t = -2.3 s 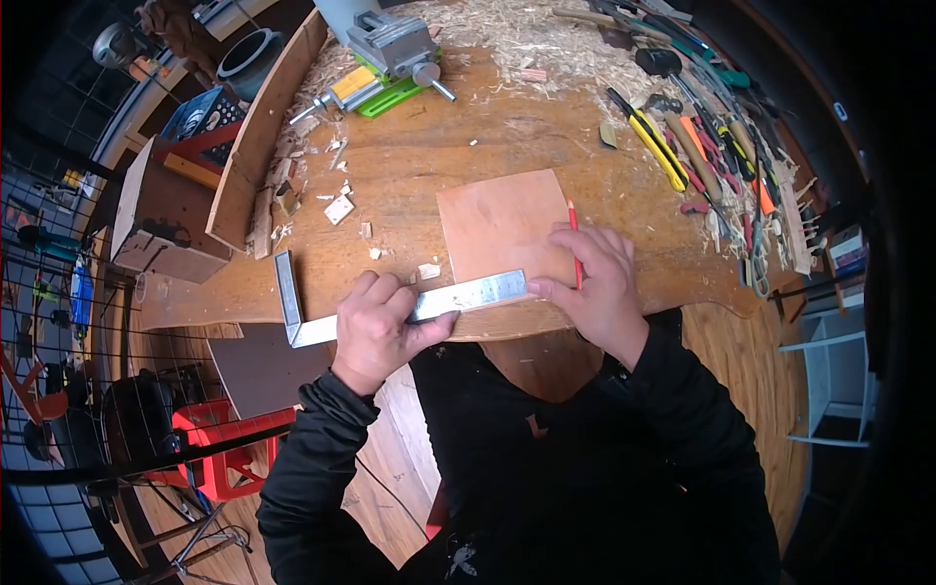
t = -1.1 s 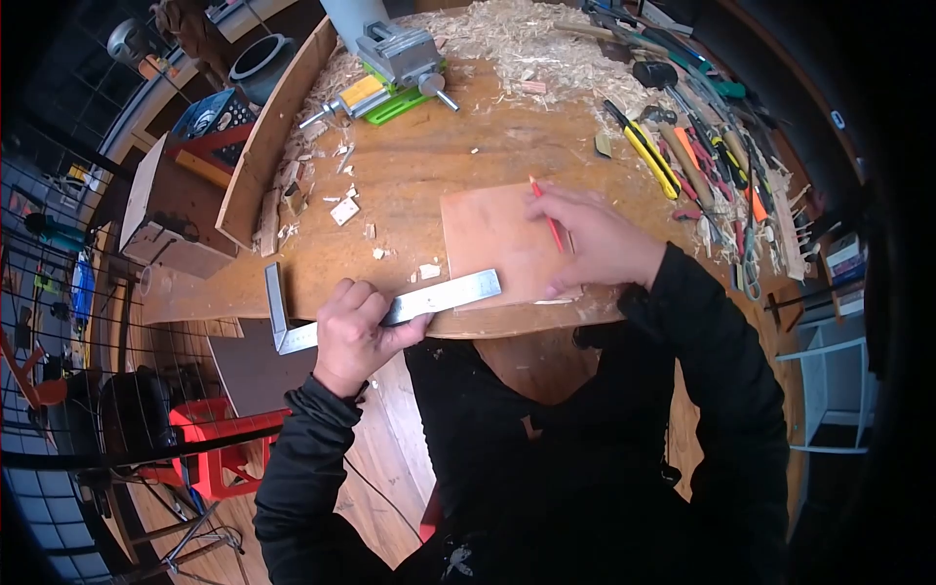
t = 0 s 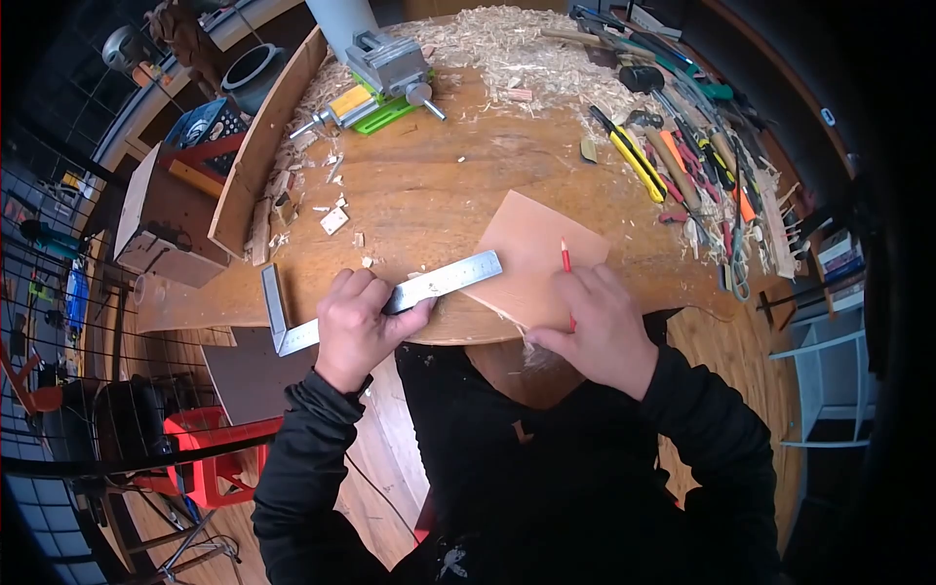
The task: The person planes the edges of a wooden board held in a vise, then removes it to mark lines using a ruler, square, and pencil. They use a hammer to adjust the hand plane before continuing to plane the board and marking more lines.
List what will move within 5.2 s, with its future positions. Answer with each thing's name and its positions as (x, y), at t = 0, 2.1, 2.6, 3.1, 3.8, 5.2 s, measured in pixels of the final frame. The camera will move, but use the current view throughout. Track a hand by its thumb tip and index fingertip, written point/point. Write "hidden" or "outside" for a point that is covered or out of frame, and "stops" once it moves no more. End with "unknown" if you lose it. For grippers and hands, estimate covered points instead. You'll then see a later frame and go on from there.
steel try square: (398, 298) hidden (428, 259) (428, 259) (428, 259) (446, 333)
thin square wooden board: (535, 265) (541, 288) (541, 288) (540, 289) (540, 288) (525, 267)
red pencil: (569, 281) (582, 300) (582, 301) (582, 301) (582, 301) (585, 286)

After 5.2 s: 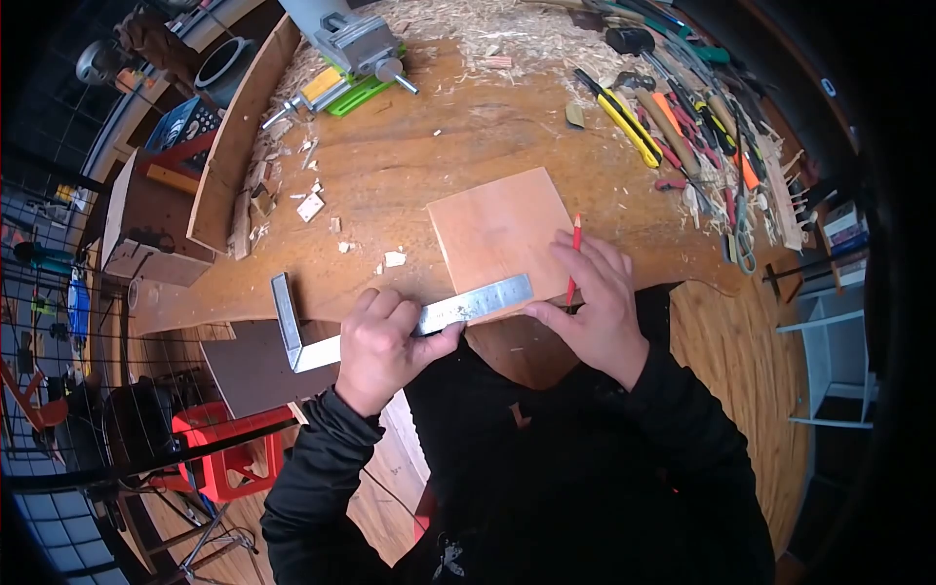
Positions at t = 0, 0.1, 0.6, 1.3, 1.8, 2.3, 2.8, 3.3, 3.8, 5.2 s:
steel try square: (426, 317) (426, 318) (418, 315) (419, 313) (420, 314) (420, 315) (421, 314) (420, 314) (417, 315) (385, 294)
thin square wooden board: (506, 243) (507, 242) (505, 241) (505, 243) (505, 243) (505, 243) (505, 243) (505, 243) (505, 243) (533, 253)
red pencil: (573, 260) (574, 260) (572, 260) (601, 276) (566, 283) (562, 284) (560, 283) (555, 283) (607, 286) (560, 275)
left hand: (450, 322)/(410, 327) (451, 322)/(411, 328) (439, 319)/(410, 313) (441, 319)/(411, 311) (442, 319)/(410, 311) (442, 320)/(411, 310) (443, 321)/(410, 311) (442, 320)/(412, 311) (441, 319)/(405, 320) (397, 300)/(365, 298)
right hand: (538, 308)/(556, 248) (537, 307)/(556, 248) (535, 305)/(553, 247) (573, 278)/(571, 259) (551, 273)/(552, 289) (547, 274)/(549, 287) (545, 274)/(547, 287) (536, 275)/(543, 287) (578, 279)/(581, 258) (533, 341)/(547, 276)

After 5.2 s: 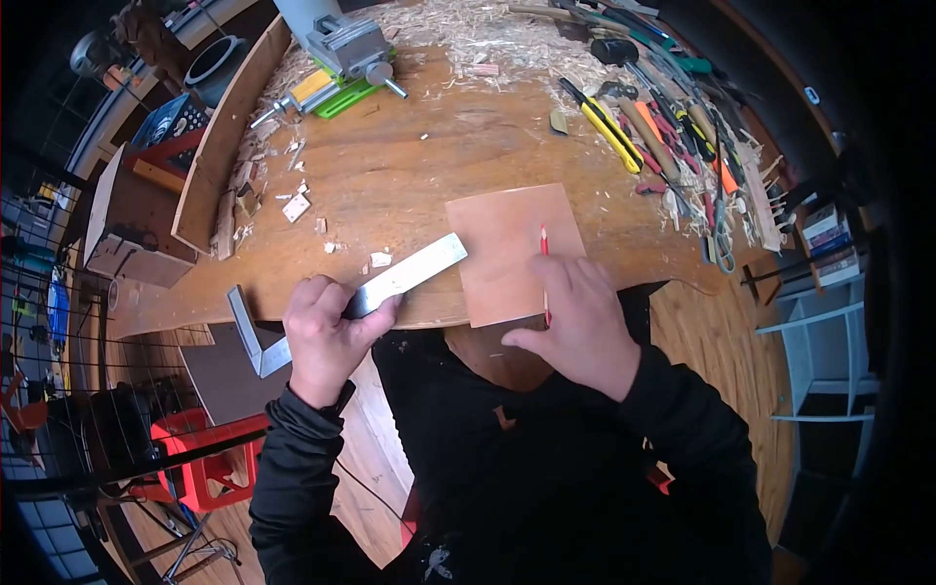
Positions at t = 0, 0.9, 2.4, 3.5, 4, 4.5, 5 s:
steel try square: (371, 294) (370, 289) (402, 251) stops
thin square wooden board: (519, 253) (527, 252) (525, 276) stops
red pencil: (546, 275) (566, 236) (565, 284) (565, 281) (554, 205) (532, 192) (526, 195)
left hand: (384, 300)/(352, 297) (386, 292)/(351, 297) (427, 253)/(393, 256) stops
right hand: (520, 339)/(533, 276) (562, 324)/(555, 231) (523, 341)/(558, 271) (529, 343)/(558, 266) (538, 243)/(542, 194) (522, 182)/(519, 195) (514, 188)/(513, 196)

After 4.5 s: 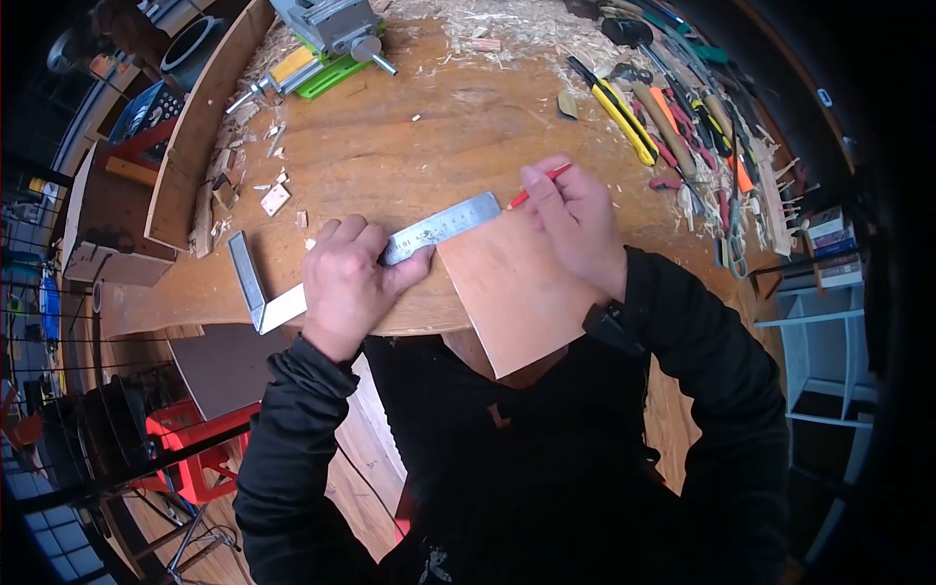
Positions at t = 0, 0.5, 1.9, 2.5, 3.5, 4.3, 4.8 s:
steel try square: (392, 250) (391, 250) (411, 295) (479, 322) (512, 269) (495, 212) (496, 207)
thin square wooden board: (524, 282) (524, 282) (524, 282) (524, 282) (540, 282) (510, 209) (515, 206)
red pencil: (538, 186) (531, 189) (544, 172) (601, 313) (634, 338) (551, 295) (571, 305)
left hand: (416, 253)/(385, 245) (415, 252)/(383, 248) (433, 305)/(393, 298) (493, 340)/(455, 324) (499, 241)/(501, 269) (467, 161)/(464, 183) (495, 221)/(456, 152)
right hand: (527, 175)/(524, 188) (518, 181)/(516, 189) (537, 162)/(524, 170) (572, 356)/(584, 318) (578, 393)/(615, 349) (528, 335)/(541, 325) (546, 324)/(557, 324)

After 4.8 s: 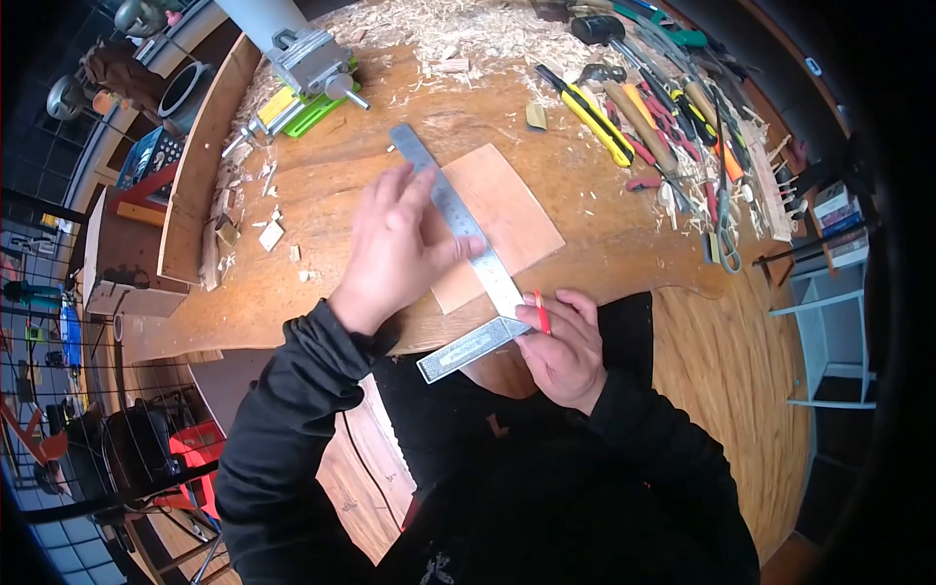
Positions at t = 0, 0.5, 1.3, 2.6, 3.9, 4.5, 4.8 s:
red pencil: (544, 317) (544, 320) (543, 320) (539, 320) (539, 319) (483, 150) (463, 153)
left hand: (465, 242)/(424, 180) (474, 283)/(453, 194) (471, 284)/(448, 190) (471, 283)/(421, 180) unknown
right hand: (522, 337)/(530, 338) (521, 335)/(524, 337) (523, 338)/(527, 338) (523, 338)/(527, 338) (524, 338)/(528, 337) (470, 147)/(464, 158) (452, 155)/(449, 157)

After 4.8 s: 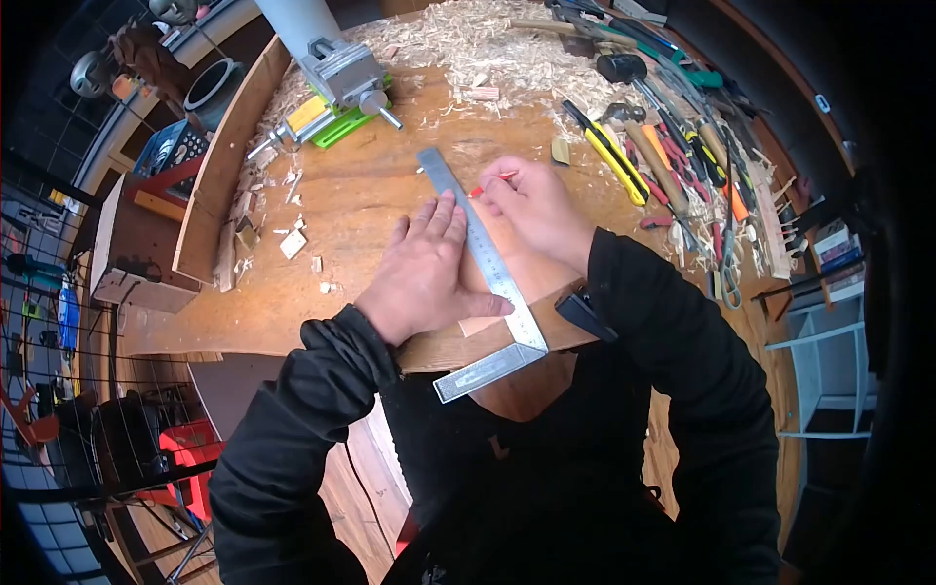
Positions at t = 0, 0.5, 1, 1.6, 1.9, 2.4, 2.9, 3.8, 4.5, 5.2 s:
red pencil: (493, 183) (491, 183) (490, 185) (492, 183) (491, 184) (490, 184) (489, 185) (523, 234) (558, 279) (512, 232)
right hand: (483, 183)/(478, 185) (482, 184)/(478, 186) (484, 187)/(481, 190) (487, 182)/(478, 187) (487, 183)/(478, 187) (483, 182)/(479, 184) (484, 184)/(480, 186) (522, 237)/(514, 241) (549, 277)/(546, 285) (499, 227)/(511, 242)

